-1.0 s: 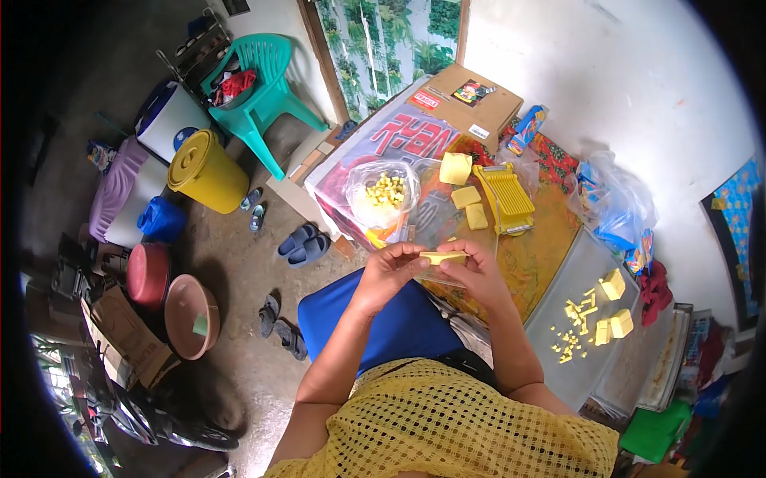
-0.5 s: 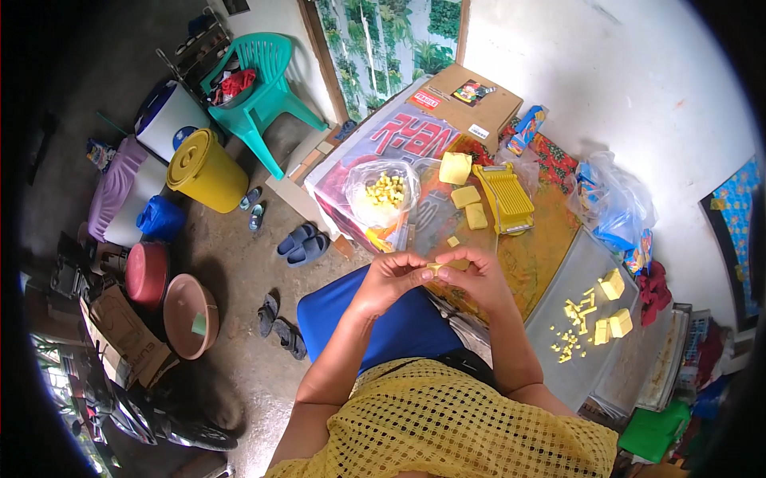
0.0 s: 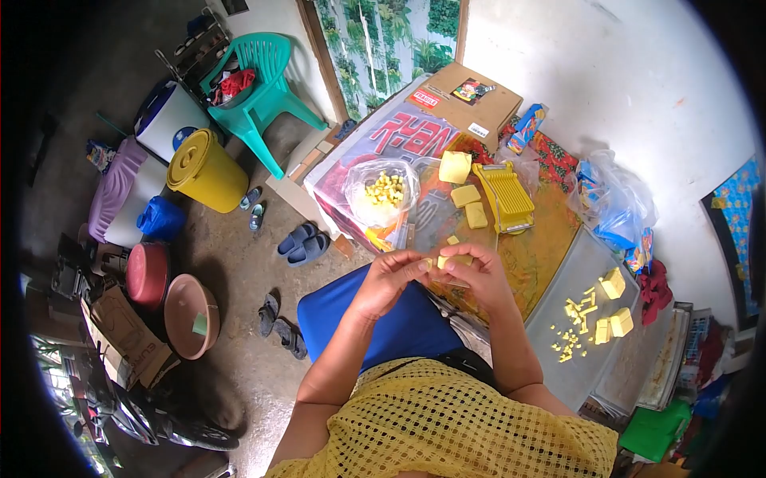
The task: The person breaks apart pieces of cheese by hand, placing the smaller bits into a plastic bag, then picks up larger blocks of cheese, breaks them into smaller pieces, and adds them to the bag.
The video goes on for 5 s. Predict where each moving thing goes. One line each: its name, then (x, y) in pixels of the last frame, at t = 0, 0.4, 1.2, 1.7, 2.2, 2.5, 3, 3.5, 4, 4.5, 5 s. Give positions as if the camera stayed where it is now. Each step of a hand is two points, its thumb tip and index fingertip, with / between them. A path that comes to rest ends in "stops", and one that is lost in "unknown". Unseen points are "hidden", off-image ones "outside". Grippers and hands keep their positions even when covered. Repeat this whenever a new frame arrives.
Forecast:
yellow cheese slice: (450, 261) (451, 257) (451, 256) (445, 257) (444, 260) (449, 254) (451, 251) (435, 265) (448, 248) (467, 229) (450, 242)
handful of small cheese cubes: hidden (408, 268) (409, 264) (409, 264) (412, 262) (414, 261) (413, 257) (413, 252) (403, 232) (392, 187) hidden
left hand: (423, 266)/(432, 262) (414, 253)/(424, 247) (409, 247)/(422, 246) (411, 248)/(423, 249) (423, 259)/(432, 257) (409, 248)/(427, 246) (390, 232)/(425, 238) (389, 230)/(423, 234) (388, 212)/(413, 216) (403, 182)/(397, 177) (442, 246)/(444, 247)
right hand: (448, 265)/(442, 253) (444, 265)/(441, 246) (444, 262)/(441, 249) (440, 263)/(440, 241) (439, 266)/(439, 248) (444, 260)/(443, 246) (451, 254)/(446, 242) (420, 270)/(423, 255) (432, 251)/(433, 242) (472, 232)/(470, 226) (446, 250)/(448, 234)

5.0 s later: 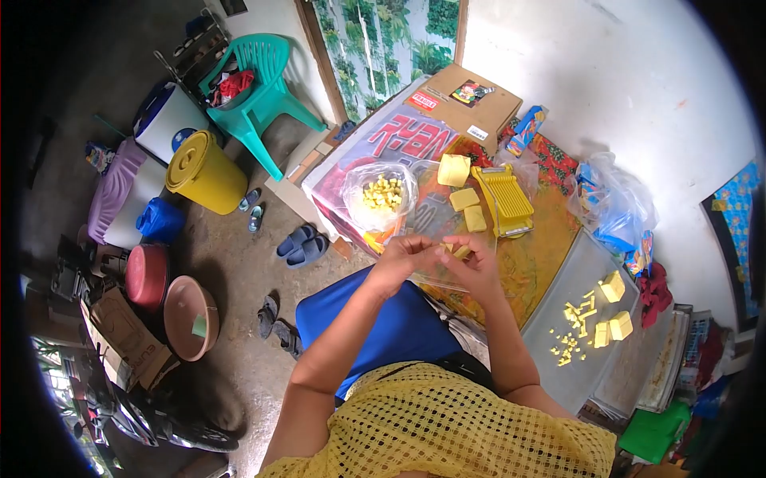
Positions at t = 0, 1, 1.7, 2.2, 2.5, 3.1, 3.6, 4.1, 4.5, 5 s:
yellow cheese slice: (448, 247) (448, 259) (388, 183) hidden hidden hidden hidden hidden hidden hidden
yellow cheese strip: (460, 252) (460, 252) (460, 252) (460, 252) (451, 251) (440, 249) (439, 258) (445, 254) stops
handful of small cheese cubes: hidden hidden hidden hidden hidden hidden (430, 249) (419, 260) (416, 261) (412, 263)
left hand: (440, 252)/(442, 253) (442, 261)/(445, 261) (432, 269)/(436, 258) (433, 266)/(436, 259) (432, 270)/(437, 260) (436, 255)/(438, 245) (422, 250)/(433, 246) (417, 237)/(429, 244) (434, 250)/(438, 253) (414, 239)/(426, 245)
right hand: (444, 256)/(446, 240) (453, 258)/(449, 252) (389, 183)/(391, 180) (441, 222)/(439, 214) (460, 246)/(460, 238) (448, 258)/(449, 243) stops

